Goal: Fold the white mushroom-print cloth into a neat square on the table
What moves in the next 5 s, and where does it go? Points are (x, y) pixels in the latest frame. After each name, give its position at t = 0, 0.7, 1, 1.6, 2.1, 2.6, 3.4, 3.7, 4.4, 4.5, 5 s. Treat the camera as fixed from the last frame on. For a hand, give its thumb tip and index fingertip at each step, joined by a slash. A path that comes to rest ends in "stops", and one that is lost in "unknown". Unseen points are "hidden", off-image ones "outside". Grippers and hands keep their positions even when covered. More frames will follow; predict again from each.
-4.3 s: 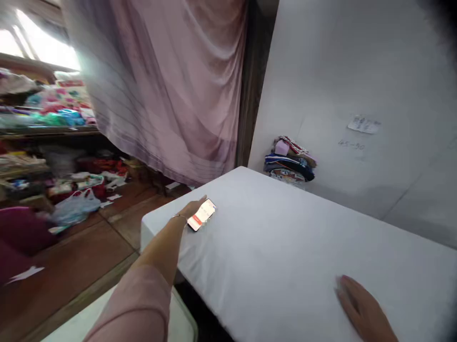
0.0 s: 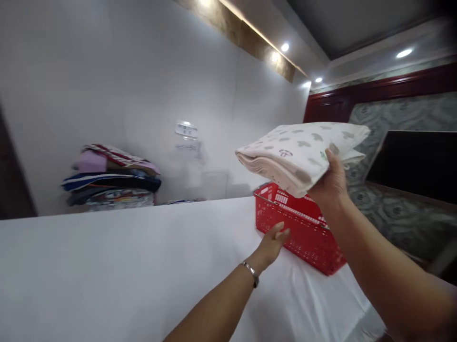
white mushroom-print cloth: (303, 147) (87, 283) outside outside outside outside outside outside outside stops
folded white cloth with small print: (300, 176) outside outside outside outside outside stops
red plastic basket: (303, 228) (303, 228) (303, 228) (303, 228) (303, 228) (303, 228) (303, 228) (303, 228) (303, 228) (314, 229) (298, 225)
right hand: (326, 150)/(318, 140) (59, 336)/(107, 275) outside outside/(10, 287) outside outside/(26, 341) (153, 331)/outside (216, 320)/(206, 312) (301, 224)/(301, 213) (308, 222)/(309, 217) unknown

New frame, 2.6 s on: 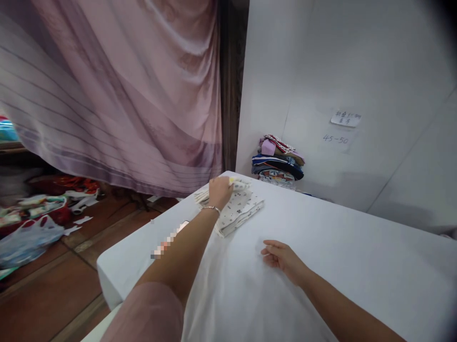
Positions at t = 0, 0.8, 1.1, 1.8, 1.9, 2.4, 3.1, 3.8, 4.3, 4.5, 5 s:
white mushroom-print cloth: (216, 193) (313, 307) outside outside outside outside outside outside outside (413, 318) (398, 332)
left hand: (233, 185)/(230, 185) outside (342, 186)/(323, 193) (317, 306)/(311, 287) (314, 305)/(308, 286) (314, 312)/(310, 289) (301, 304)/(310, 299) (262, 246)/(258, 250) (310, 186)/(302, 180) (346, 184)/(331, 177) (281, 270)/(280, 259)
right hand: (267, 246)/(265, 242) (370, 331)/(341, 325) outside unknown

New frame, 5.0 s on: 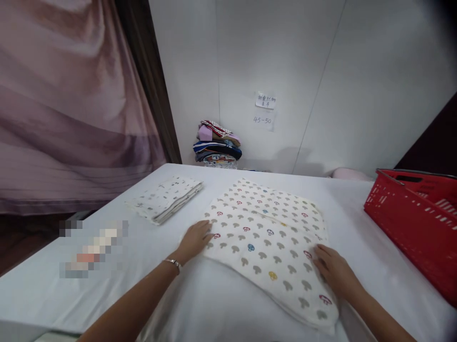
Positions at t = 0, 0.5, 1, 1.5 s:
white mushroom-print cloth: (268, 237) (263, 243) (265, 253) (251, 248)
left hand: (211, 234)/(213, 227) (217, 257)/(219, 245) (206, 222)/(209, 218) (178, 212)/(174, 209)
right hand: (317, 260)/(313, 251) (300, 253)/(296, 244) (292, 297)/(286, 269) (325, 269)/(323, 250)

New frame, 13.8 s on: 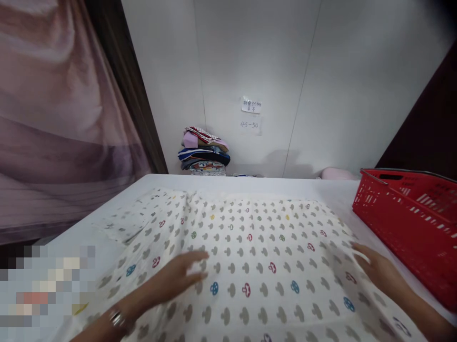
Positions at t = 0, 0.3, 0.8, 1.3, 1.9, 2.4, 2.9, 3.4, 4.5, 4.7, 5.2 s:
white mushroom-print cloth: (243, 266) (245, 255) (244, 250) (244, 243) (243, 243) (244, 243) (245, 243) (241, 238) (225, 285) (226, 289) (220, 290)
left hand: (202, 275)/(208, 257) (229, 202)/(229, 204) (229, 203)/(231, 202) (229, 190)/(230, 191) (234, 195)/(234, 194) (240, 193)/(238, 192) (239, 194)/(239, 193) (239, 190)/(239, 190) (182, 233)/(185, 229) (181, 239)/(184, 236) (184, 249)/(191, 242)
right hand: (353, 253)/(347, 246) (276, 203)/(271, 202) (273, 201)/(270, 201) (268, 190)/(268, 192) (266, 193)/(266, 194) (262, 192)/(263, 195) (262, 194)/(261, 194) (263, 187)/(263, 188) (308, 256)/(307, 261) (317, 269)/(308, 267) (314, 250)/(301, 244)

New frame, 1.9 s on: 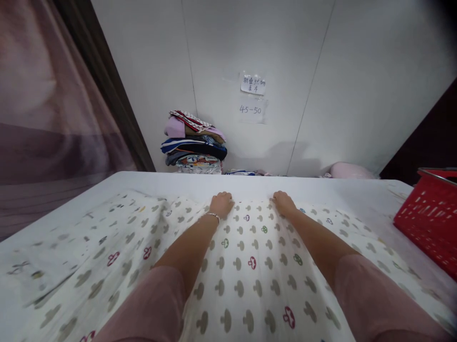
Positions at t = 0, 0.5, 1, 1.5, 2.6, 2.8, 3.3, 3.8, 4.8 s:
white mushroom-print cloth: (245, 276) (246, 276) (247, 275) (241, 274) outside outside outside outside hidden
left hand: (232, 202)/(231, 200) (240, 199)/(237, 198) (238, 200)/(238, 199) (239, 198)/(239, 197) (140, 284)/(150, 270) (139, 293)/(150, 281) (142, 316)/(159, 294) outside outside
right hand: (274, 198)/(274, 200) (269, 198)/(270, 201) (268, 199)/(267, 199) (272, 192)/(271, 193) outside outside outside/(360, 323) outside/(410, 334) outside

